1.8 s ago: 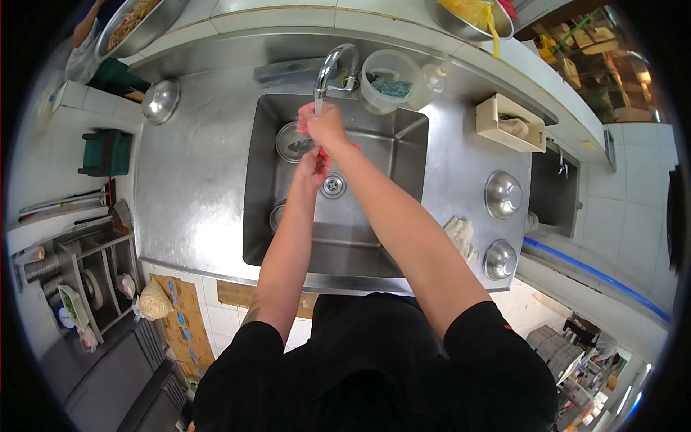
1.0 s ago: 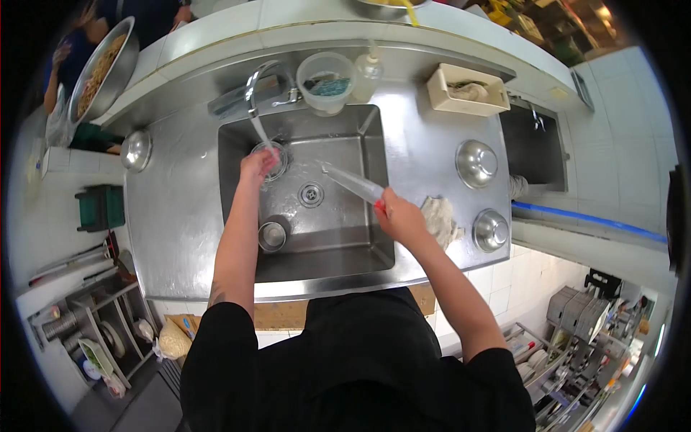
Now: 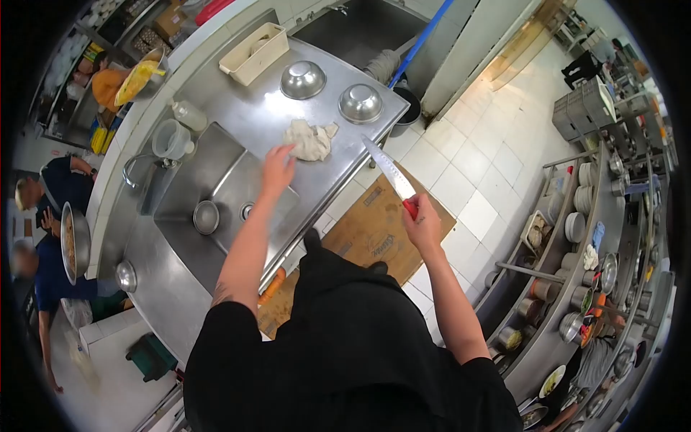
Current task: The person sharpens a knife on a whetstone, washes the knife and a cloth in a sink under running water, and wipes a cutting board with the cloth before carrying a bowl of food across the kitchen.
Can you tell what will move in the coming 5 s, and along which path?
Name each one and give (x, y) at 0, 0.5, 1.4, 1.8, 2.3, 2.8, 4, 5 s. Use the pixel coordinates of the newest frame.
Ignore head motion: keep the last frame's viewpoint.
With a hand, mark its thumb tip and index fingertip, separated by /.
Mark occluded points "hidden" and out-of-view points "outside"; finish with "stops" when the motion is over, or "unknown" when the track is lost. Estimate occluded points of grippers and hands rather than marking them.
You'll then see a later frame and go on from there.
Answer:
red-handled kitchen knife: (393, 177) (287, 126) (245, 137) stops
off-white cloth: (310, 140) (254, 170) (216, 188) (200, 197) (190, 202) (176, 198) (174, 202) (177, 204)
left hand: (294, 160)/(293, 145) (241, 183)/(241, 172) (172, 182)/(160, 165) (153, 197)/(146, 189) (171, 194)/(172, 190) (153, 199)/(144, 192) (153, 194)/(152, 188) (155, 201)/(154, 193)
right hand: (407, 210)/(414, 202) (324, 151)/(321, 141) (184, 186)/(190, 184) (170, 182)/(172, 183) (155, 193)/(152, 190) (149, 188)/(155, 190) (146, 187)/(150, 185) (152, 199)/(149, 190)

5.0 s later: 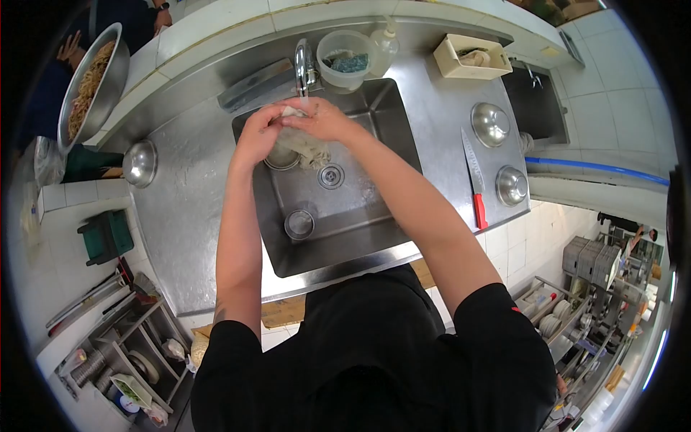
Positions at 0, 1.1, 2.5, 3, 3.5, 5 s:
off-white cloth: (302, 140) (362, 113) (356, 124) (315, 134) (334, 130) (308, 143)
left hand: (283, 119)/(288, 109) (326, 142)/(327, 126) (324, 137)/(320, 126) (317, 146)/(309, 132) (337, 139)/(338, 122) (289, 135)/(305, 125)
right hand: (285, 117)/(283, 98) (404, 55)/(388, 49) (387, 85)/(376, 73) (317, 105)/(309, 106) (336, 93)/(336, 116) (323, 147)/(323, 128)

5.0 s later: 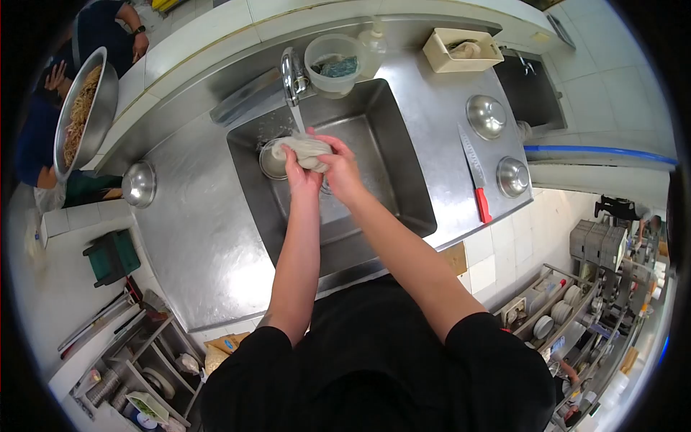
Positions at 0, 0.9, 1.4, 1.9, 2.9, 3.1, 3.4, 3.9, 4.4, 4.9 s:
red-handled kitchen knife: (475, 174) (475, 174) (475, 174) (475, 174) (475, 174) (475, 174) (475, 174) (475, 174) (476, 174) (488, 211)
off-white cloth: (303, 151) (308, 132) (347, 152) (332, 164) (353, 170) (358, 179) (353, 184) (308, 186) (325, 232) (354, 215)
left hand: (284, 145)/(300, 134) (291, 110)/(294, 108) (350, 154)/(353, 132) (354, 169)/(347, 165) (367, 168)/(360, 170) (360, 166)/(351, 163) (353, 176)/(352, 171) (291, 164)/(298, 167) (319, 212)/(317, 211) (339, 195)/(343, 191)
right hand: (319, 155)/(317, 135) (330, 146)/(324, 137) (370, 140)/(338, 151) (345, 146)/(349, 135) (342, 219)/(338, 217) (362, 193)/(363, 188) (355, 187)/(356, 185) (392, 196)/(391, 191) (484, 200)/(489, 195) (492, 250)/(496, 245)

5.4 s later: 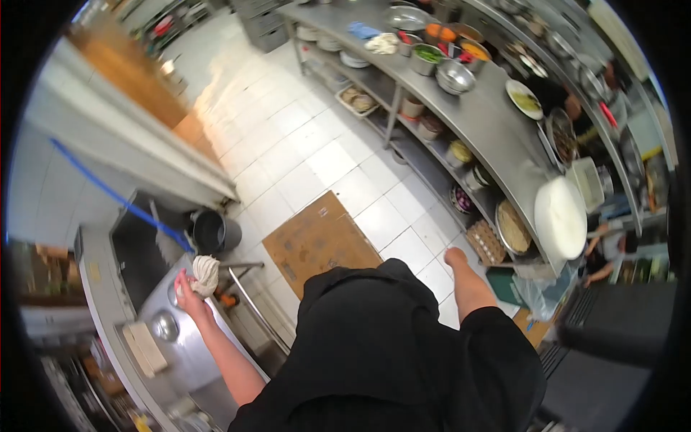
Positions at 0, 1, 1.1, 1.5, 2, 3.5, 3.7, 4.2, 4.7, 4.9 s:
red-handled kitchen knife: (281, 316) (434, 282) (434, 283) (437, 300) (463, 312) (403, 316) (388, 314) (383, 325) (405, 358) (417, 355)
off-white cloth: (204, 275) (429, 113) (465, 90) (485, 121) (483, 124) (527, 149) (542, 167) (529, 195) (561, 158) (580, 161)
left hand: (181, 276)/(184, 271) (431, 116)/(433, 110) (466, 95)/(468, 88) (467, 131)/(478, 120) (483, 130)/(486, 116) (524, 155)/(530, 147) (539, 170)/(546, 167) (524, 197)/(530, 195) (565, 151)/(563, 152) (579, 161)/(581, 155)
right hand: (444, 254)/(446, 256) (432, 276)/(434, 284) (433, 279)/(434, 285) (439, 293)/(437, 300) (459, 311)/(452, 313) (400, 306)/(392, 307) (388, 303)/(380, 305) (384, 317)/(374, 318) (403, 352)/(396, 353) (415, 351)/(409, 352)

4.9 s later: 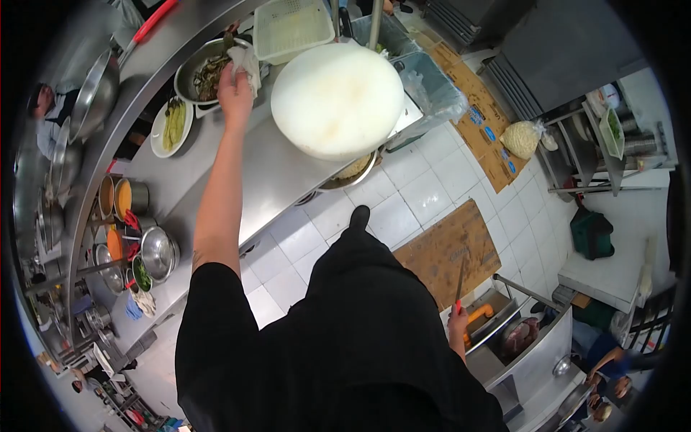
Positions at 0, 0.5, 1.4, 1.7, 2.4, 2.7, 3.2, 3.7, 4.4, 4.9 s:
red-handled kitchen knife: (459, 292) (475, 251) (514, 179) (509, 179) (522, 184) (522, 183) (509, 208) (504, 184) (497, 139) (466, 170)
off-white cloth: (244, 67) (297, 82) (361, 158) (369, 135) (336, 88) (433, 80) (329, 53) (353, 55) (492, 115) (459, 172)
left hand: (242, 72)/(235, 63) (296, 96)/(298, 80) (345, 151)/(339, 163) (341, 128)/(339, 129) (335, 110)/(314, 101) (420, 103)/(409, 84) (336, 64)/(323, 57) (356, 67)/(344, 57) (471, 126)/(464, 114) (424, 181)/(414, 173)
right hand: (453, 304)/(452, 308) (471, 265)/(472, 270) (517, 188)/(520, 196) (513, 188)/(516, 195) (524, 190)/(526, 196) (523, 189)/(525, 196) (513, 221)/(515, 228) (508, 197)/(507, 200) (511, 142)/(498, 145) (490, 178)/(495, 167)

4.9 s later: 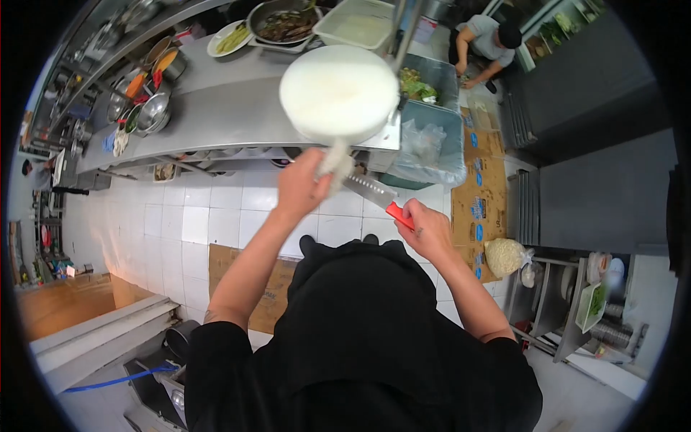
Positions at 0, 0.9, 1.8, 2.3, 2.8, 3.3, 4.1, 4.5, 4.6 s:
red-handled kitchen knife: (380, 198) (339, 91) (351, 87) stops
off-white cloth: (336, 165) (224, 262) (178, 136) (212, 117) (194, 116) stops
left hand: (328, 174)/(323, 161) (217, 251)/(219, 253) (166, 155)/(170, 148) (194, 288)/(192, 287) (144, 270)/(145, 268) (162, 292)/(166, 293) (130, 255)/(131, 257) (99, 193)/(101, 191) (100, 187)/(102, 185)
right hand: (401, 222)/(411, 215) (354, 127)/(357, 109) (181, 140)/(175, 126) (205, 134)/(209, 119) (177, 136)/(175, 127) (126, 196)/(126, 194) (106, 173)/(106, 174) (110, 160)/(112, 158) (104, 152)/(106, 151)

